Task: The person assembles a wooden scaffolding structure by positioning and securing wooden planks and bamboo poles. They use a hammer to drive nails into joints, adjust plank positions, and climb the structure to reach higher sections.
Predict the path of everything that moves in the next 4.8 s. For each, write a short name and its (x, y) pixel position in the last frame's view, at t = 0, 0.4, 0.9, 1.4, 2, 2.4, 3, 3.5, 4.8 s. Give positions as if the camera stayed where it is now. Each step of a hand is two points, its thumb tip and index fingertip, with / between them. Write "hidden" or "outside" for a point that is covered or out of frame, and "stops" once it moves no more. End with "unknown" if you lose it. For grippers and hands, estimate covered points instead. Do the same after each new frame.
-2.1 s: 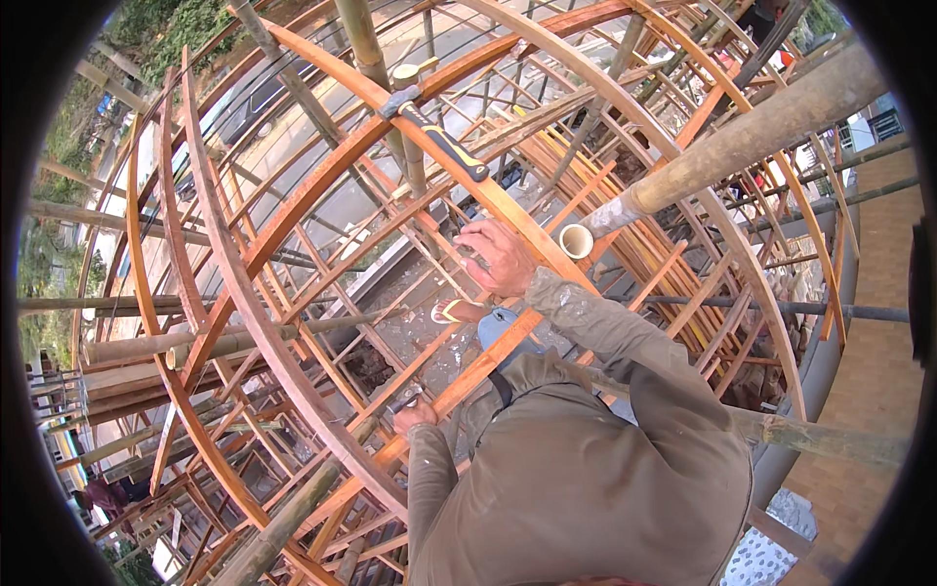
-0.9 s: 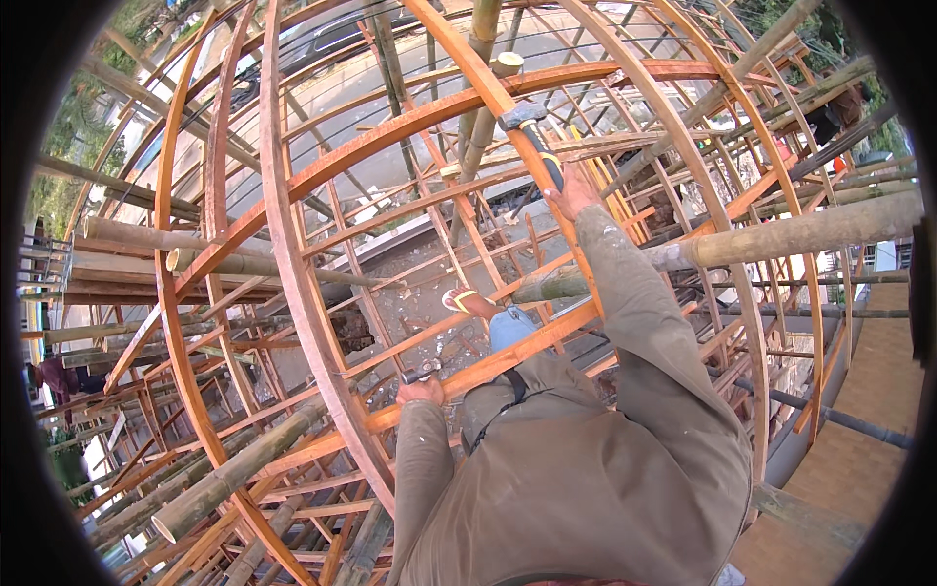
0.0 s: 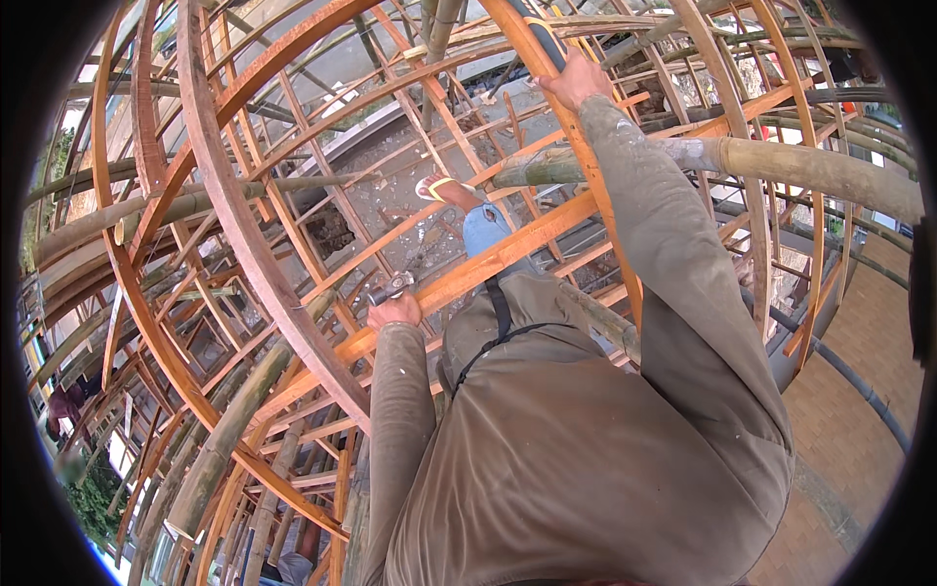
hammer with black and orange handle: (539, 29) (564, 62) hidden hidden (505, 21) (498, 2) (496, 7) (512, 27) (598, 359)
small hammer with white handle: (391, 290) (395, 295) (389, 295) (387, 296) (353, 300) hidden hidden hidden hidden
left hand: (399, 281)/(391, 287) (401, 279)/(393, 287) (398, 279)/(389, 286) (393, 279)/(385, 288) (372, 282)/(356, 292) (390, 222)/(369, 225) (414, 212)/(393, 212) (426, 209)/(405, 208) (384, 249)/(362, 252)
right hand: (539, 79)/(568, 60) (546, 80)/(577, 59) (544, 78)/(578, 64) (541, 78)/(574, 59) (527, 73)/(543, 60) (518, 52)/(524, 51) (509, 56)/(522, 50) (520, 82)/(542, 66) (600, 399)/(608, 390)

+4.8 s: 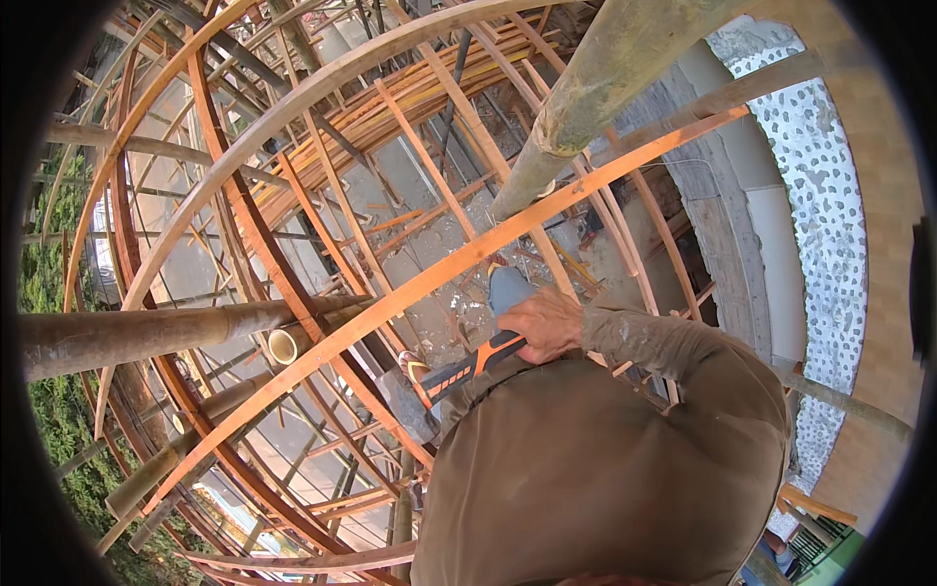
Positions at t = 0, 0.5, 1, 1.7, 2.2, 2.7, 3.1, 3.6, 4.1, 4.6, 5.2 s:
hammer with black and orange handle: (466, 369) (642, 231) (614, 228) (615, 222) (609, 222) (608, 224) (611, 225) (613, 219) (612, 219) (610, 218) (604, 222)
small hammer with white handle: hidden (369, 479) (354, 402) (221, 388) (243, 372) (258, 350) (263, 377) (259, 356) (255, 349) stops
left hand: (417, 462)/(422, 472) (381, 468)/(374, 475) (378, 400)/(370, 413) (231, 363)/(228, 361) (260, 340)/(251, 350) (274, 337)/(263, 336) (292, 355)/(271, 357) (288, 335)/(274, 339) (281, 328)/(271, 335) (273, 328)/(263, 329) (272, 327)/(260, 331)
right hand: (524, 348)/(517, 334) (626, 273)/(635, 284) (599, 263)/(607, 271) (601, 259)/(609, 266) (595, 262)/(602, 269) (592, 263)/(598, 269) (596, 263)/(602, 268) (603, 260)/(610, 267) (599, 260)/(606, 267) (595, 258)/(602, 264) (585, 260)/(593, 264)

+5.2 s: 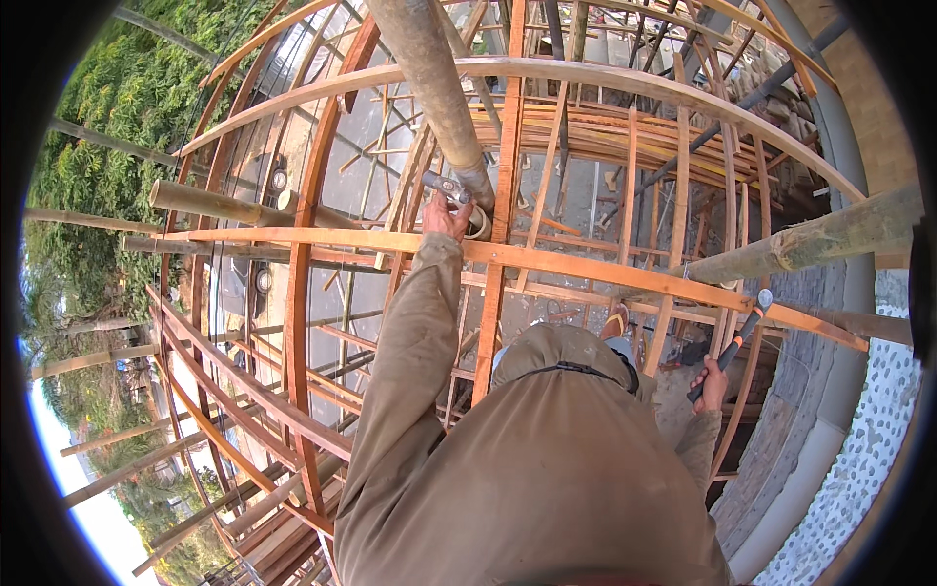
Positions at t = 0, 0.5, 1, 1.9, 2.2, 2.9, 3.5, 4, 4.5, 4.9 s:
hammer with black and orange handle: (739, 340) (740, 341) (727, 353) (621, 456) (599, 461) (626, 461) (683, 408) (678, 434) (673, 434) (703, 427)
left hand: (472, 202)/(456, 196) (472, 203)/(455, 201) (453, 208)/(440, 191) (651, 308)/(642, 266) (651, 295)/(640, 268) (655, 300)/(646, 277) (638, 292)/(628, 268) (633, 291)/(622, 269) (622, 293)/(615, 268) (601, 288)/(601, 265)
right hand: (708, 356)/(710, 364) (708, 356)/(709, 363) (693, 371)/(692, 378) (602, 452)/(598, 458) (576, 453)/(572, 458) (607, 455)/(603, 457) (665, 405)/(662, 410) (665, 427)/(661, 435) (656, 429)/(654, 438) (687, 420)/(683, 426)

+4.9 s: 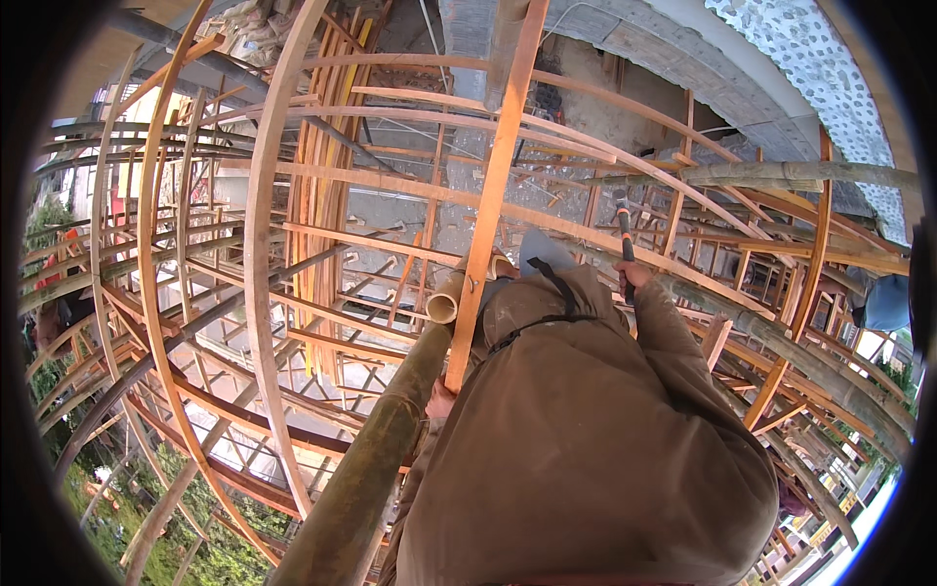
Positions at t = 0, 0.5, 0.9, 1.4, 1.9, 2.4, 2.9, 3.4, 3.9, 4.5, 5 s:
hammer with black and orange handle: (627, 242) (610, 125) outside outside outside outside outside outside outside outside outside
left hand: (461, 384)/(440, 375) (465, 381)/(444, 378) (470, 383)/(445, 379) (468, 382)/(450, 378) (471, 381)/(448, 379) (479, 390)/(445, 387) (482, 385)/(452, 382) (475, 391)/(443, 390) stops
right hand: (614, 265)/(619, 272) (619, 182)/(628, 185) (573, 19)/(573, 15) outside outside outside outside outside outside outside outside

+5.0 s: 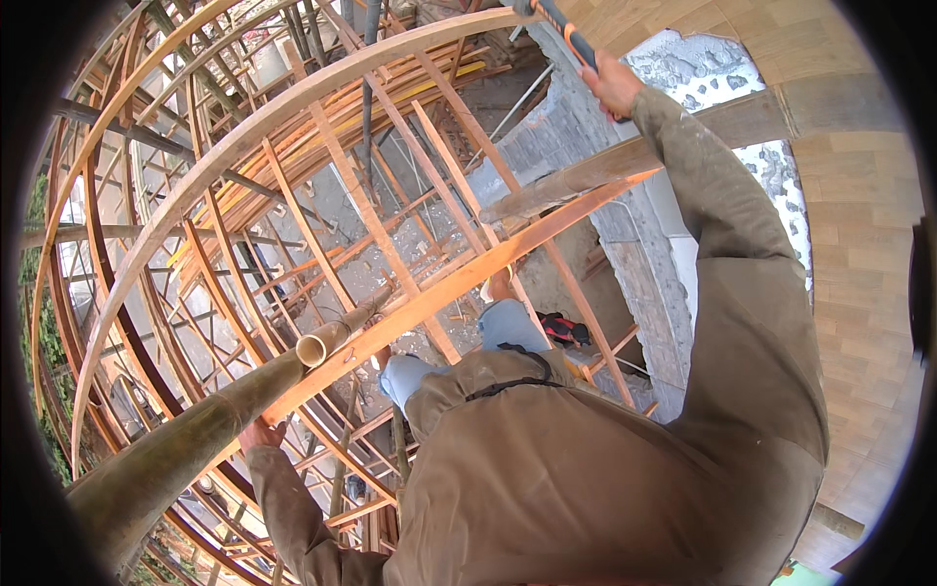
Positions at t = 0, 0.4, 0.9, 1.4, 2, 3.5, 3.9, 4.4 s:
hammer with black and orange handle: (568, 32) (569, 40) (589, 187) (453, 167) outside (384, 316) (402, 300) (412, 307)
left hand: (284, 429)/(257, 399) (285, 428)/(256, 394) (291, 426)/(258, 393) (245, 437)/(215, 422) (151, 405)/(137, 408) (169, 418)/(147, 419) (169, 400)/(134, 402) (162, 400)/(125, 402)
right hand: (575, 72)/(593, 75) (613, 53)/(622, 60) (619, 202)/(626, 207) (490, 192)/(492, 192) outside/(375, 6) (410, 305)/(408, 298) (435, 316)/(430, 307) (450, 325)/(438, 316)

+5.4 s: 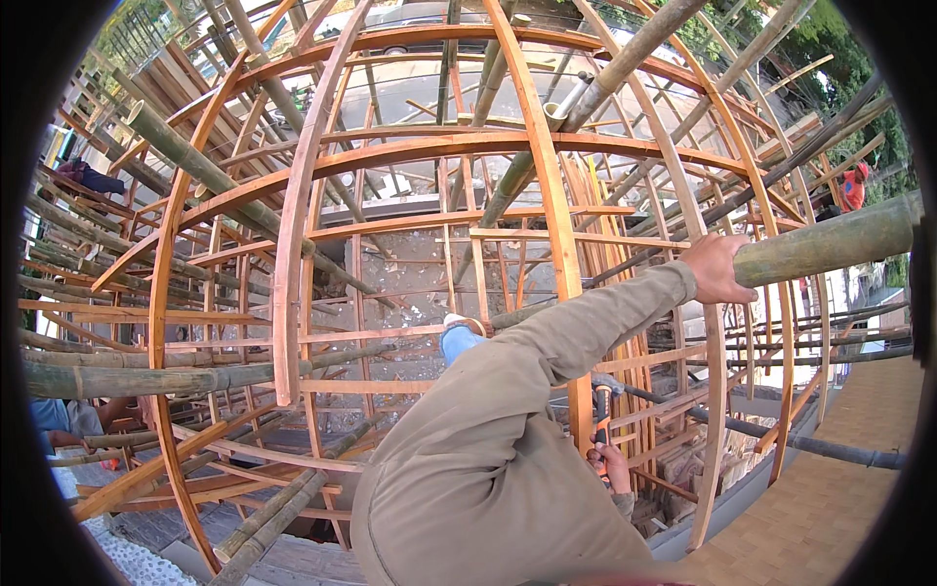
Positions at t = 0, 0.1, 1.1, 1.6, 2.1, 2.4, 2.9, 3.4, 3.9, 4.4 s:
hammer with black and orange handle: (603, 420) (603, 420) (606, 432) (583, 524) (569, 530) (575, 526) (563, 526) outside outside outside
left hand: (749, 298)/(746, 256) (748, 299)/(744, 256) (731, 267)/(723, 253) (703, 219)/(693, 196) (688, 188)/(683, 173) (708, 219)/(702, 202) (698, 219)/(716, 190) (693, 189)/(684, 180) (682, 157)/(676, 157) (665, 167)/(667, 161)
right hand: (598, 445)/(595, 439) (599, 445)/(595, 438) (588, 453)/(587, 457) (562, 529)/(561, 524) (551, 537)/(548, 531) (553, 528)/(548, 529) (537, 519)/(539, 517) outside outside outside

